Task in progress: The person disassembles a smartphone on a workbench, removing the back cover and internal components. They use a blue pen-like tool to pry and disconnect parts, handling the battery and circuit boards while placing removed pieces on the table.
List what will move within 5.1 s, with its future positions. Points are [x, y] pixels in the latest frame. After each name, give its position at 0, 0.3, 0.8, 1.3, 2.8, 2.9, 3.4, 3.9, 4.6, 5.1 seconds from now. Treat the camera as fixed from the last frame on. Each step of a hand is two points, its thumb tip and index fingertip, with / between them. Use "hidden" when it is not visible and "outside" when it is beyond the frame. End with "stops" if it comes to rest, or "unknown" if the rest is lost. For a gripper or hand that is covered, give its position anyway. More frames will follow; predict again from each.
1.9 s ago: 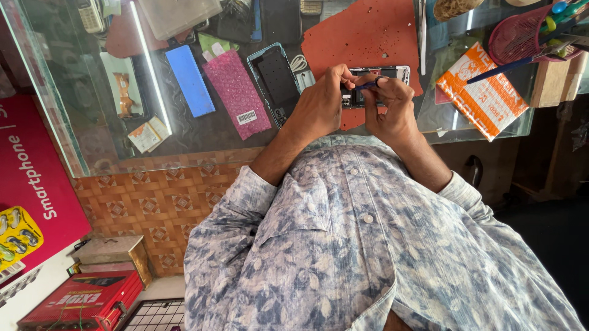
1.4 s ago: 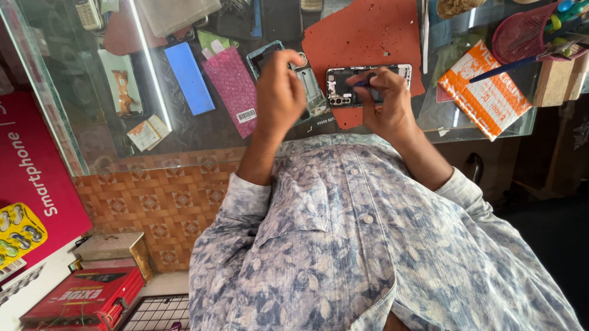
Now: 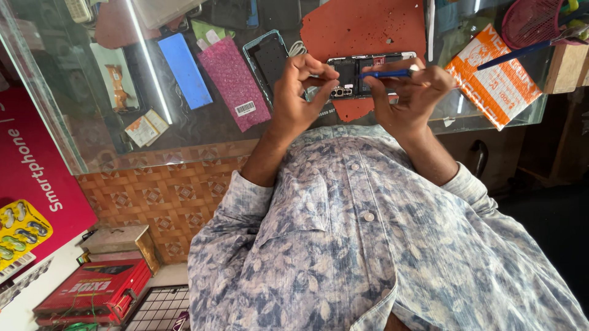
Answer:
blue pen-like screwdriver: [389, 74] [387, 90] [369, 81] [371, 56] [383, 58] [395, 61] [382, 99] [370, 103] [346, 84] [343, 93]
left hand: [334, 81]/[318, 66] [345, 89]/[326, 70] [349, 79]/[335, 59] [335, 78]/[344, 46] [307, 75]/[301, 72] [321, 81]/[308, 71] [346, 95]/[325, 84] [346, 93]/[328, 84] [320, 99]/[321, 77] [278, 80]/[283, 65]
right hand: [373, 77]/[414, 72] [368, 91]/[416, 89] [366, 81]/[382, 80] [368, 64]/[386, 53] [367, 62]/[403, 54] [376, 65]/[420, 61] [365, 98]/[413, 105] [352, 103]/[387, 102] [346, 89]/[375, 73] [333, 97]/[342, 83]

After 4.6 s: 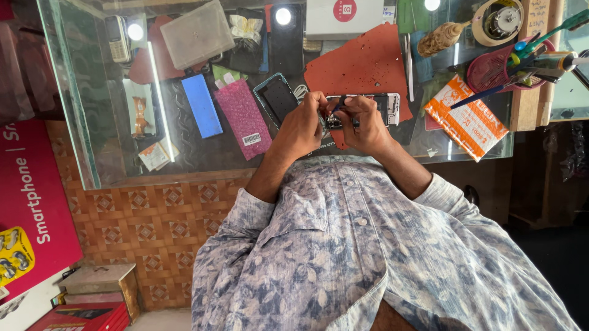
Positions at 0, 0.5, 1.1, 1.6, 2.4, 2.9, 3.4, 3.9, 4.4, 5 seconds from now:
blue pen-like screwdriver: [341, 105] [338, 112] [335, 111] [338, 119] [367, 109] [358, 99] [350, 89] [341, 80] stops
black phone back cover with teal rim: [281, 105] [281, 105] [292, 112] [301, 110] [291, 92] stops
left hand: [318, 120]/[320, 101] [284, 101]/[289, 88] [291, 90]/[287, 90] [296, 90]/[290, 89] [338, 110]/[321, 93] [239, 173]/[211, 173] [235, 175]/[216, 175] [321, 105]/[313, 79] [323, 106]/[317, 80] [341, 129]/[330, 100]
right hand: [341, 110]/[363, 95] [329, 116]/[337, 102] [334, 119]/[341, 109] [334, 118]/[338, 117] [353, 113]/[389, 110] [248, 179]/[244, 171] [246, 178]/[237, 171] [344, 85]/[353, 73] [337, 87]/[354, 74] [329, 90]/[357, 71]

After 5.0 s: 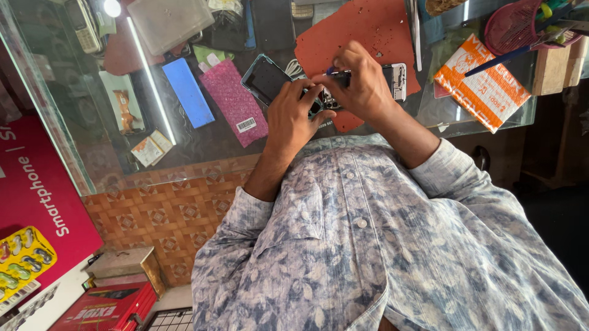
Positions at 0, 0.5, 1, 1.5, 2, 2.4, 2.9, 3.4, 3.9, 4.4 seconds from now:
blue pen-like screwdriver: [333, 70] [336, 70] [329, 70] [333, 71] [372, 103] [368, 105] [349, 101] [349, 103] [350, 103] [354, 101]
left hand: [335, 118]/[321, 85] [277, 83]/[273, 74] [303, 79]/[299, 79] [311, 87]/[302, 83] [336, 109]/[319, 100] [335, 108]/[318, 99] [337, 109]/[331, 92] [329, 112]/[332, 92] [307, 97]/[312, 86] [291, 91]/[287, 75]
right hand: [317, 77]/[347, 55] [318, 73]/[343, 55] [324, 74]/[339, 63] [327, 77]/[343, 67] [356, 106]/[400, 102] [353, 110]/[394, 105] [352, 104]/[363, 91] [351, 107]/[363, 94] [343, 114]/[366, 101] [336, 104]/[379, 87]

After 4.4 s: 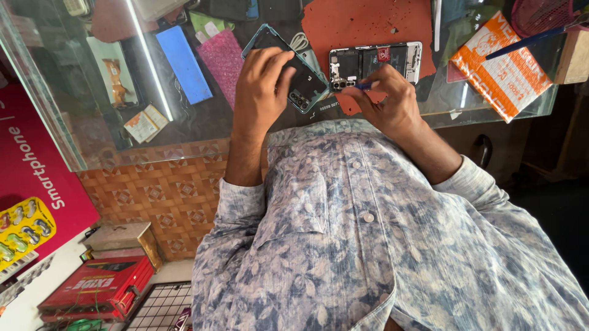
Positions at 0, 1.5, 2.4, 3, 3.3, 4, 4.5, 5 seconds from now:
blue pen-like screwdriver: [364, 85] [369, 76] [362, 93] [346, 85] [345, 86] [345, 86] [338, 90] [340, 86]
black phone back cover with teal rim: [289, 69] [263, 66] stops
left hand: [294, 71]/[290, 53] [326, 82]/[322, 75] [342, 89]/[323, 74] [319, 102]/[319, 68] [320, 99]/[320, 69] [237, 70]/[226, 62] [255, 73]/[243, 76] [267, 101]/[262, 98]
right hand: [343, 87]/[393, 71] [356, 83]/[388, 67] [354, 96]/[377, 91] [345, 89]/[355, 78] [342, 92]/[353, 82] [328, 90]/[347, 79] [335, 88]/[348, 80] [328, 90]/[351, 85]

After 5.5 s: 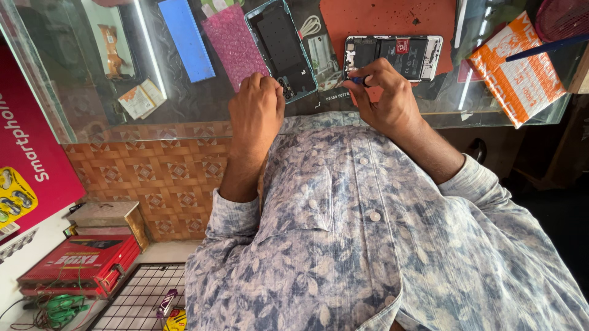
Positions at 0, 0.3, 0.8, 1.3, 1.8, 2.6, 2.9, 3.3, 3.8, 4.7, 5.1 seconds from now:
blue pen-like screwdriver: [358, 80] [359, 80] [361, 80] [408, 62] [406, 62] [429, 64] [414, 100] [396, 109] [373, 77] [370, 66] [369, 70]
left hand: [280, 91]/[274, 92] [281, 89]/[272, 92] [279, 87]/[271, 91] [269, 81]/[262, 82] [281, 88]/[270, 94] [290, 81]/[283, 80] [340, 97]/[320, 79] [350, 103]/[326, 85] [347, 77]/[335, 54] [337, 87]/[343, 51] [281, 49]/[280, 32]
right hand: [348, 83]/[369, 69] [350, 83]/[370, 73] [350, 82]/[372, 72] [398, 62]/[435, 57] [391, 64]/[431, 52] [408, 66]/[464, 60] [385, 101]/[462, 95] [370, 110]/[394, 95] [367, 79]/[386, 77] [369, 72]/[380, 67] [348, 69]/[382, 58]

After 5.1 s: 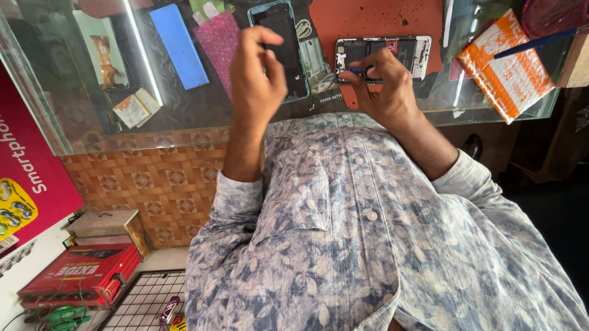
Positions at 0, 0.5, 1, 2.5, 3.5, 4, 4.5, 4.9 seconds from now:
blue pen-like screwdriver: [359, 71] [356, 68] [354, 69] [356, 71] [366, 70] [395, 91] [382, 69] [368, 54]
left hand: [272, 53]/[271, 36] [261, 53]/[259, 48] [264, 56]/[259, 56] [256, 50]/[255, 48] [329, 73]/[318, 59] [350, 83]/[334, 66] [356, 67]/[339, 49] [331, 72]/[340, 45]
right hand: [339, 71]/[371, 59] [345, 66]/[372, 57] [351, 72]/[365, 70] [352, 74]/[367, 67] [356, 75]/[383, 65] [376, 91]/[427, 94] [372, 66]/[400, 71] [364, 60]/[383, 54]

